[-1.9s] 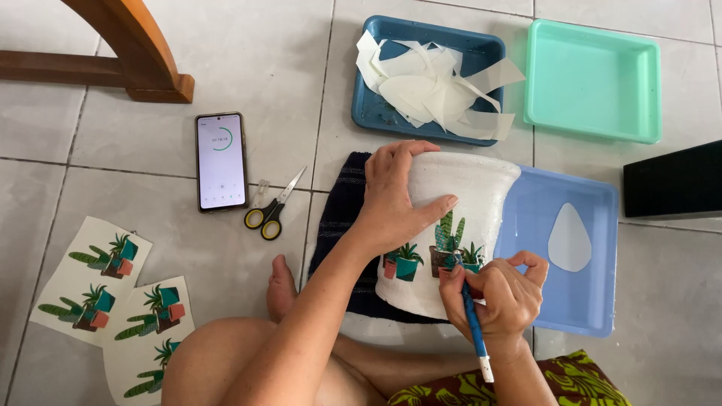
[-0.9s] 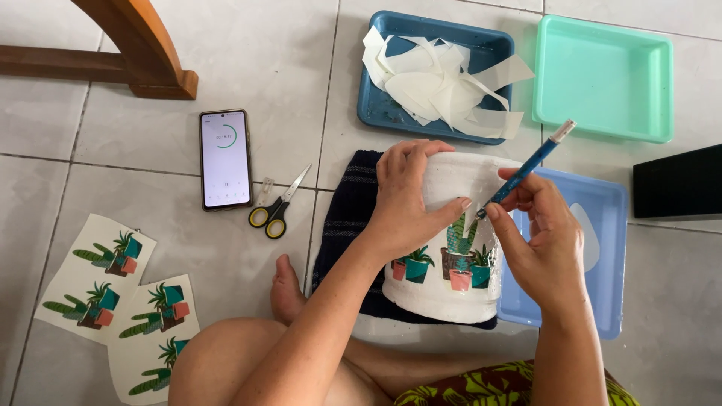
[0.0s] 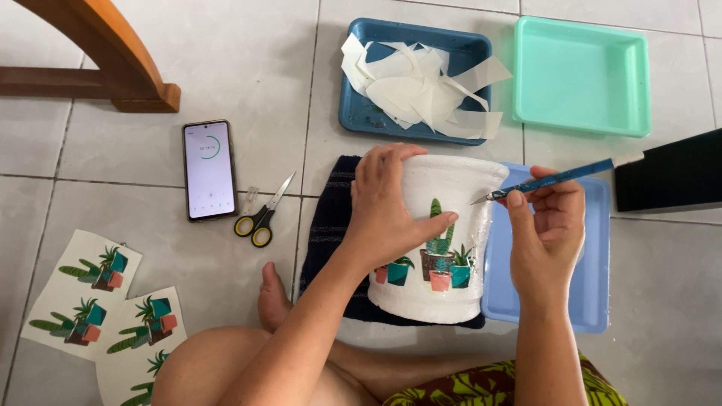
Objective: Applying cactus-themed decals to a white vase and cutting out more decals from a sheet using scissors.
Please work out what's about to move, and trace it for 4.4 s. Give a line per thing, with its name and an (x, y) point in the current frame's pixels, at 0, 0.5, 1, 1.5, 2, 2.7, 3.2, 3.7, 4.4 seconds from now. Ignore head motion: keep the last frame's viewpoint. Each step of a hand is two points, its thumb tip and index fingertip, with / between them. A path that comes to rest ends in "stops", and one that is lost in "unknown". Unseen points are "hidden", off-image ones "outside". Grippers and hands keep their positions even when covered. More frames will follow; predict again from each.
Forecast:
blue craft knife: (555, 179) (538, 193) (540, 197) (535, 209) (536, 209) (537, 212) (557, 211) (589, 215) (627, 208)
left hand: (447, 220)/(421, 151) (448, 195)/(419, 154) (445, 241)/(426, 149) (441, 240)/(424, 150) (441, 241)/(423, 152) (440, 243)/(423, 152) (450, 197)/(425, 154) (371, 142)/(380, 120) (356, 98)/(367, 96)
right hand: (510, 196)/(534, 171) (494, 209)/(515, 190) (492, 205)/(512, 191) (490, 214)/(508, 207) (494, 208)/(511, 203) (495, 212)/(511, 209) (528, 205)/(542, 202) (562, 204)/(573, 204) (602, 200)/(611, 194)

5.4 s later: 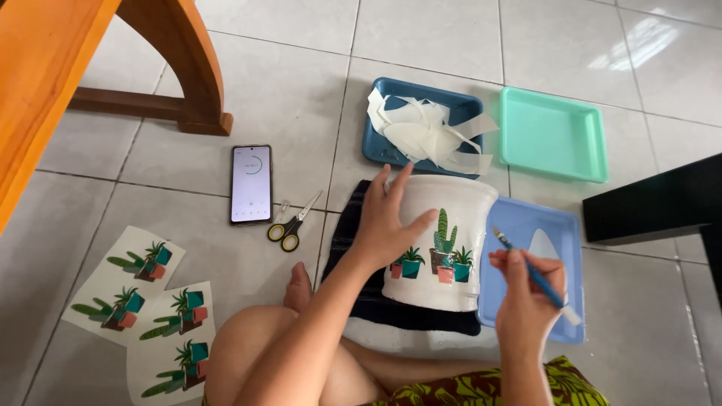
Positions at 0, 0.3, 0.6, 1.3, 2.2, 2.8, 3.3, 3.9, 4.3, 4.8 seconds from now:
blue craft knife: (537, 276) (487, 283) (496, 275) (502, 271) (467, 305) (498, 303) (508, 228) (489, 196) (518, 247) (515, 272)
left hand: (432, 215)/(409, 167) (450, 226)/(425, 170) (453, 226)/(427, 171) (453, 226)/(424, 173) (454, 227)/(421, 171) (453, 226)/(421, 171) (454, 226)/(421, 171) (451, 223)/(419, 170) (454, 232)/(418, 170) (454, 233)/(420, 169)
right hand: (511, 256)/(523, 259) (471, 267)/(478, 262) (477, 259)/(485, 253) (480, 256)/(485, 252) (455, 273)/(461, 280) (475, 283)/(480, 282) (481, 244)/(482, 231) (476, 222)/(476, 207) (494, 251)/(502, 244) (491, 263)/(498, 262)

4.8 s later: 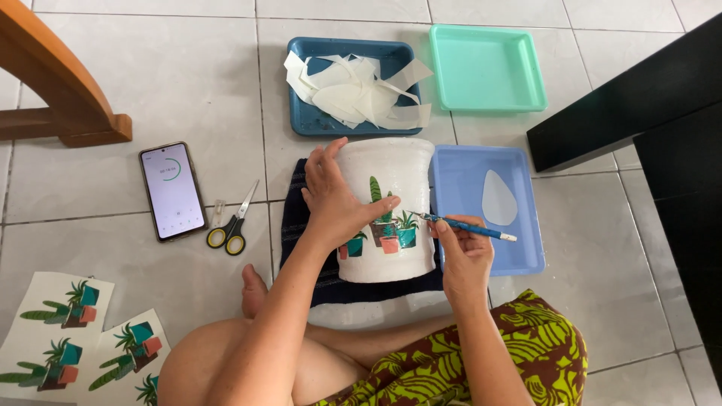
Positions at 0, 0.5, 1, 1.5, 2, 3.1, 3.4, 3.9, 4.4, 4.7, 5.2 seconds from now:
blue craft knife: (464, 226) (459, 246) (469, 190) (464, 191) (459, 194) (441, 243) (442, 241) (490, 225) (537, 215) (534, 205) (530, 212)
left hand: (395, 200)/(345, 137) (395, 201)/(343, 138) (395, 202)/(344, 137) (400, 199)/(371, 134) (404, 193)/(375, 137) (401, 200)/(372, 139) (382, 157)/(370, 140) (283, 151)/(283, 141) (315, 103)/(321, 104) (326, 117)/(309, 112) (331, 105)/(336, 98)
right hand: (439, 222)/(446, 219) (435, 235)/(442, 236) (446, 200)/(455, 191) (443, 197)/(448, 191) (436, 201)/(443, 194) (397, 233)/(428, 220) (396, 233)/(429, 218) (470, 197)/(472, 200) (531, 183)/(520, 186) (529, 177)/(519, 180) (521, 185)/(514, 186)

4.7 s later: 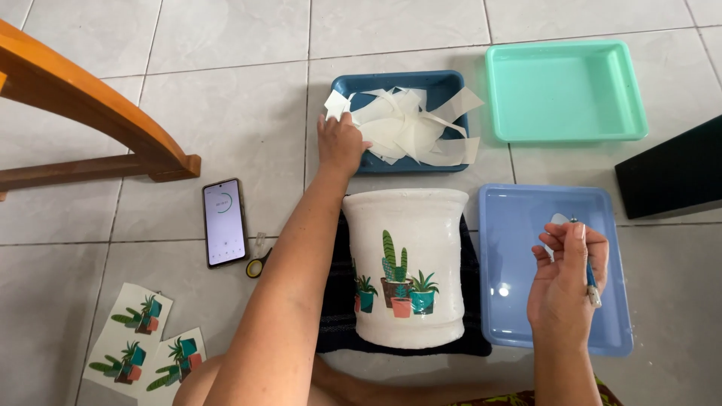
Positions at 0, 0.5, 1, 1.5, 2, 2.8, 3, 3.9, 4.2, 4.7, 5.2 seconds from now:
blue craft knife: (588, 267) (580, 276) (537, 295) (514, 296) (533, 279) (454, 311) (462, 331) (394, 312) (394, 306) (392, 308) (383, 312)
white vase with cactus decals: (407, 267) (407, 267) (407, 267) (407, 267) (407, 267) (392, 249) (404, 244) (413, 249) (413, 248) (403, 250) (401, 251)
left hand: (367, 142)/(349, 139) (345, 142)/(352, 134) (308, 216)/(322, 201) (320, 170)/(327, 150) (347, 155)/(350, 158) (357, 233)/(313, 178) (378, 234)/(348, 170) (395, 234)/(367, 178) (394, 235)/(367, 176) (381, 231)/(361, 180) (382, 238)/(359, 180)
right hand: (580, 230)/(570, 230) (566, 239)/(560, 239) (502, 265)/(515, 260) (490, 269)/(497, 263) (515, 248)/(519, 246) (401, 302)/(447, 273) (438, 308)/(452, 286) (379, 280)/(391, 291) (378, 279)/(389, 286) (378, 275)/(388, 288) (383, 278)/(383, 297)

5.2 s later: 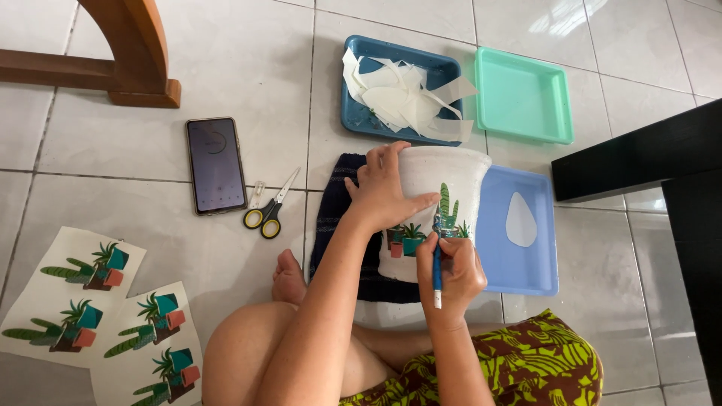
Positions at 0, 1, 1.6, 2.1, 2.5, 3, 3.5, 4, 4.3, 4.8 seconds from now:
blue craft knife: (437, 262) (448, 278) (425, 276) (430, 282) (470, 295) (568, 275) (557, 253) (565, 245) (564, 246) (559, 254)
left hand: (433, 198)/(405, 145) (434, 204)/(404, 143) (433, 213)/(402, 142) (430, 209)/(402, 140) (421, 180)/(405, 142) (366, 141)/(375, 132) (350, 137)/(348, 134) (367, 119)/(344, 123) (369, 103)/(362, 106) (366, 229)/(372, 224)
right hand: (436, 233)/(439, 249) (441, 250)/(449, 264) (426, 248)/(430, 268) (429, 254)/(433, 272) (464, 264)/(473, 276) (560, 253)/(570, 264) (555, 238)/(558, 247) (562, 231)/(565, 240) (561, 231)/(564, 236) (544, 237)/(540, 229)

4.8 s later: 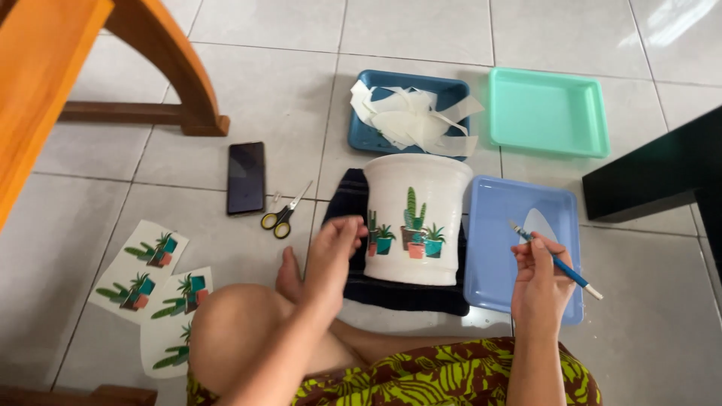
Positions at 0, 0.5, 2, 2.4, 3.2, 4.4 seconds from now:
blue craft knife: (555, 261) (439, 290) (425, 291) (419, 295) (457, 320) (467, 278)
white vase with cactus decals: (414, 220) (423, 214) (426, 214) (425, 213) (429, 208) (415, 210)
left hand: (353, 223)/(362, 222) (406, 235)/(388, 226) (408, 234)/(389, 228) (408, 232)/(389, 227) (414, 243)/(397, 222) (418, 262)/(399, 253)
right hand: (537, 242)/(535, 234) (425, 269)/(434, 270) (416, 270)/(422, 278) (412, 275)/(417, 285) (446, 301)/(452, 308) (447, 265)/(446, 260)

